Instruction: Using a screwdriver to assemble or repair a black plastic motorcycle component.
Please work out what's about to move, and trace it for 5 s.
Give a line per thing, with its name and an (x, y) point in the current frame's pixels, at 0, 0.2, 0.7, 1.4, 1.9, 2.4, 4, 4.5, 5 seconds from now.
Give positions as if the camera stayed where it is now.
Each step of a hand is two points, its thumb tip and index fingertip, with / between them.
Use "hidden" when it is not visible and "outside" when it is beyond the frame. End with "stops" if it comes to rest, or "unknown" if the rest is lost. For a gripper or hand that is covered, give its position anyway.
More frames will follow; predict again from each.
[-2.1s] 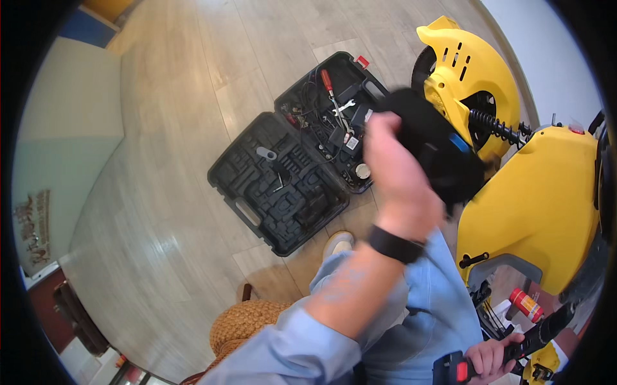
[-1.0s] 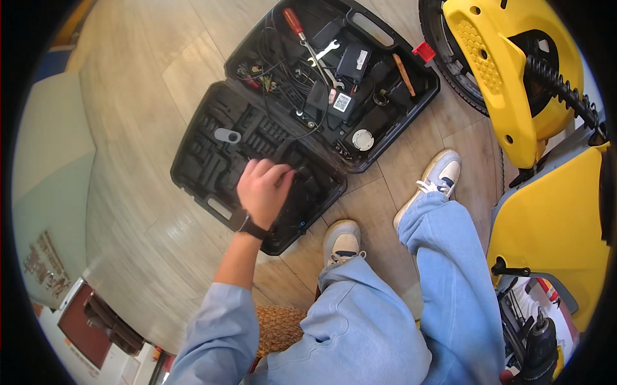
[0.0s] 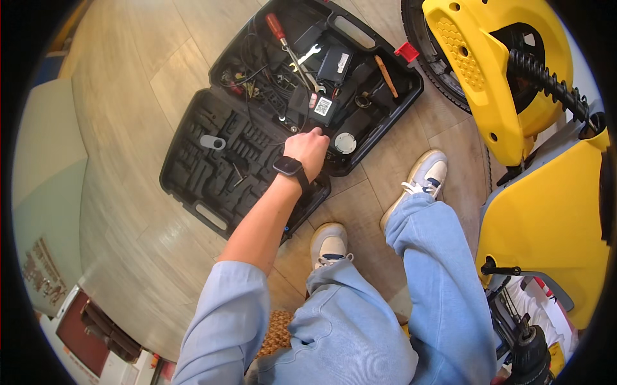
black cordless drill: (529, 356) (529, 356) (530, 349) (532, 340) (529, 352) (515, 364) (519, 342) stops
short metal driver bit: hidden hidden hidden hidden hidden outside (242, 181) (259, 194) (259, 194)
left hand: (319, 148)/(319, 148) (320, 148)/(320, 146) (284, 138)/(273, 132) (251, 101)/(243, 99) (248, 102)/(244, 103) outside (245, 192)/(234, 184) (238, 183)/(238, 184) (263, 165)/(260, 160)
right hand: outside/(499, 368) outside/(500, 369) outside outside outside outside outside/(494, 361) stops

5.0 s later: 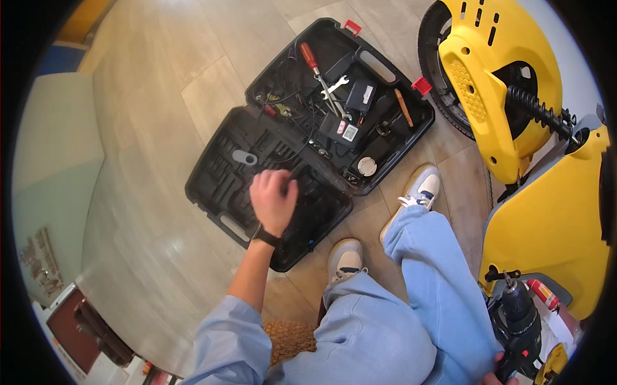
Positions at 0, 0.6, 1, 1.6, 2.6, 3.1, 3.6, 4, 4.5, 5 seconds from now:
black cordless drill: (521, 332) (519, 325) stops
black box with QR code label: (341, 129) (347, 163) (347, 163) (319, 134) (327, 149) stops
black box with white label: (362, 95) (360, 120) (357, 121) (353, 106) (363, 112) (363, 112) (363, 112) (372, 122) (370, 123) (381, 143)
left hand: (291, 182)/(289, 177) (334, 166)/(349, 151) (330, 166)/(349, 149) (306, 141)/(323, 120) (331, 114)/(331, 109) (331, 114)/(321, 115) (338, 110)/(333, 111) (340, 114)/(334, 113) (341, 116)/(336, 116) (356, 140)/(341, 125)

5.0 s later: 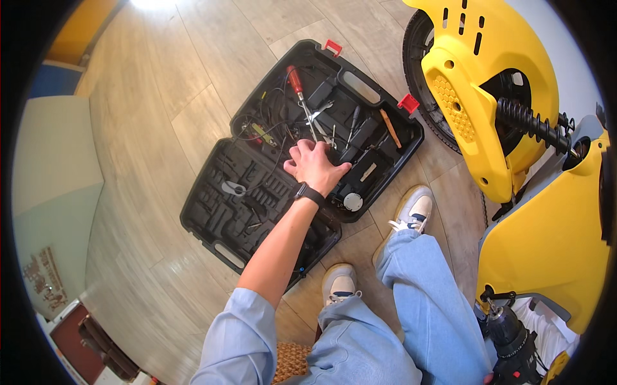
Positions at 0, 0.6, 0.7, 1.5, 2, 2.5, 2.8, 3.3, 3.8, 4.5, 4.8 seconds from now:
wire bundle with red and yellow clips: (260, 133) (260, 133) (260, 133) (266, 136) hidden hidden hidden (253, 136) (247, 136) stops
slim metal driver bit: hidden hidden hidden hidden hidden hidden hidden hidden (288, 230) (305, 241) (305, 235)
left hand: (344, 166)/(328, 152) (280, 153)/(270, 144) (272, 148)/(256, 136) (257, 135)/(261, 128) (254, 132)/(269, 111) (270, 113)/(262, 113) (271, 115)/(262, 115) (256, 138)/(252, 128) (272, 224)/(281, 206) (310, 246)/(269, 218) (310, 244)/(267, 216)

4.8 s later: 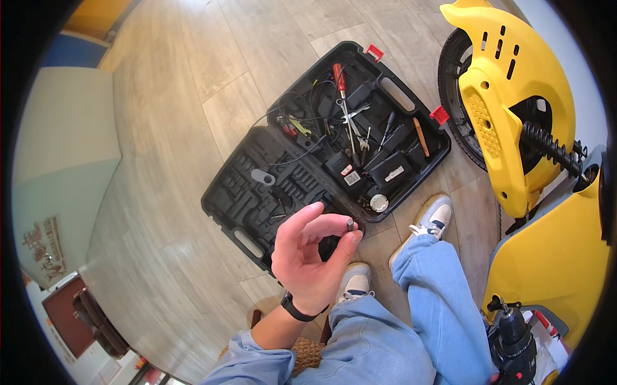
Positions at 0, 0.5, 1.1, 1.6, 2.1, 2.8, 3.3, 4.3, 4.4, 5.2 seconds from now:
left hand: (352, 234)/(319, 203) (316, 140)/(309, 137) (226, 148)/(223, 147) (297, 136)/(284, 123) (296, 136)/(289, 121) (285, 124)/(287, 116) (286, 126)/(289, 116) (292, 132)/(294, 125) (291, 132)/(291, 126) (291, 139)/(291, 131)

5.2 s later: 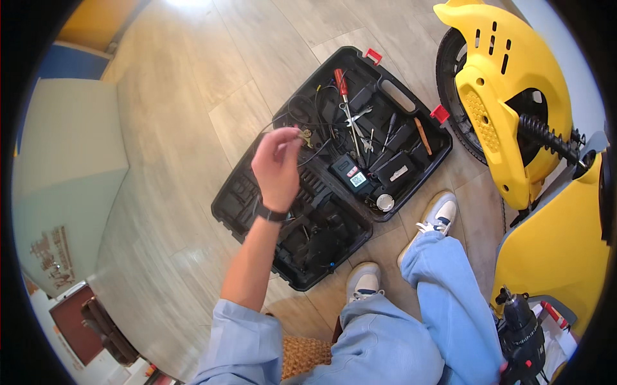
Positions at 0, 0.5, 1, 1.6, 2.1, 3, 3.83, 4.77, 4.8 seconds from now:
black cordless drill: (523, 342) (516, 353) (521, 350) (525, 344) (523, 345) (525, 343) stops
black box with QR code label: (351, 174) (351, 174) (351, 174) (363, 179) (319, 157) (365, 149) stops
black box with white label: (395, 170) (395, 170) (395, 170) (395, 170) (384, 155) (361, 127) stops
round silver tin: (385, 202) (385, 202) (385, 202) (385, 202) (385, 202) (385, 202) (370, 189) (359, 180) (359, 180)
small metal socket bit: (300, 138) (332, 273) hidden hidden hidden hidden hidden hidden hidden
left hand: (297, 142)/(297, 134) (327, 261)/(327, 254) (293, 148)/(288, 145) (363, 188)/(366, 165) (328, 164)/(320, 142) (367, 163)/(367, 144) (367, 188)/(366, 183) (375, 212)/(365, 197) (374, 210)/(364, 195)
right hand: outside/(506, 362) (509, 384)/(493, 365) outside/(502, 364) outside/(503, 366) stops

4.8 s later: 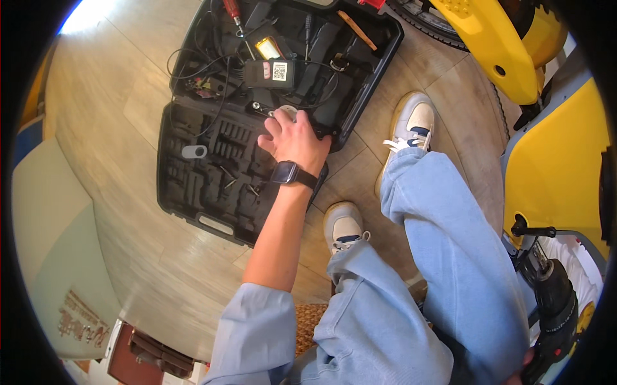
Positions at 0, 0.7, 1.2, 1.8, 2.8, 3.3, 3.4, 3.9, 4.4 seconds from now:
black cordless drill: (556, 313) (556, 314) (557, 313) (554, 314) (551, 318) (551, 320) (550, 320) (549, 330) (527, 351)
round silver tin: (287, 113) (287, 113) (302, 117) (304, 112) stops
dark screwdriver bit: hidden hidden hidden hidden hidden hidden hidden (309, 186) outside
left hand: (326, 141)/(308, 127) (310, 129)/(309, 123) (305, 131)/(300, 123) (322, 136)/(310, 123) (317, 133)/(310, 130) (316, 135)/(314, 134) (318, 136)/(315, 135) (314, 199)/(309, 157) outside

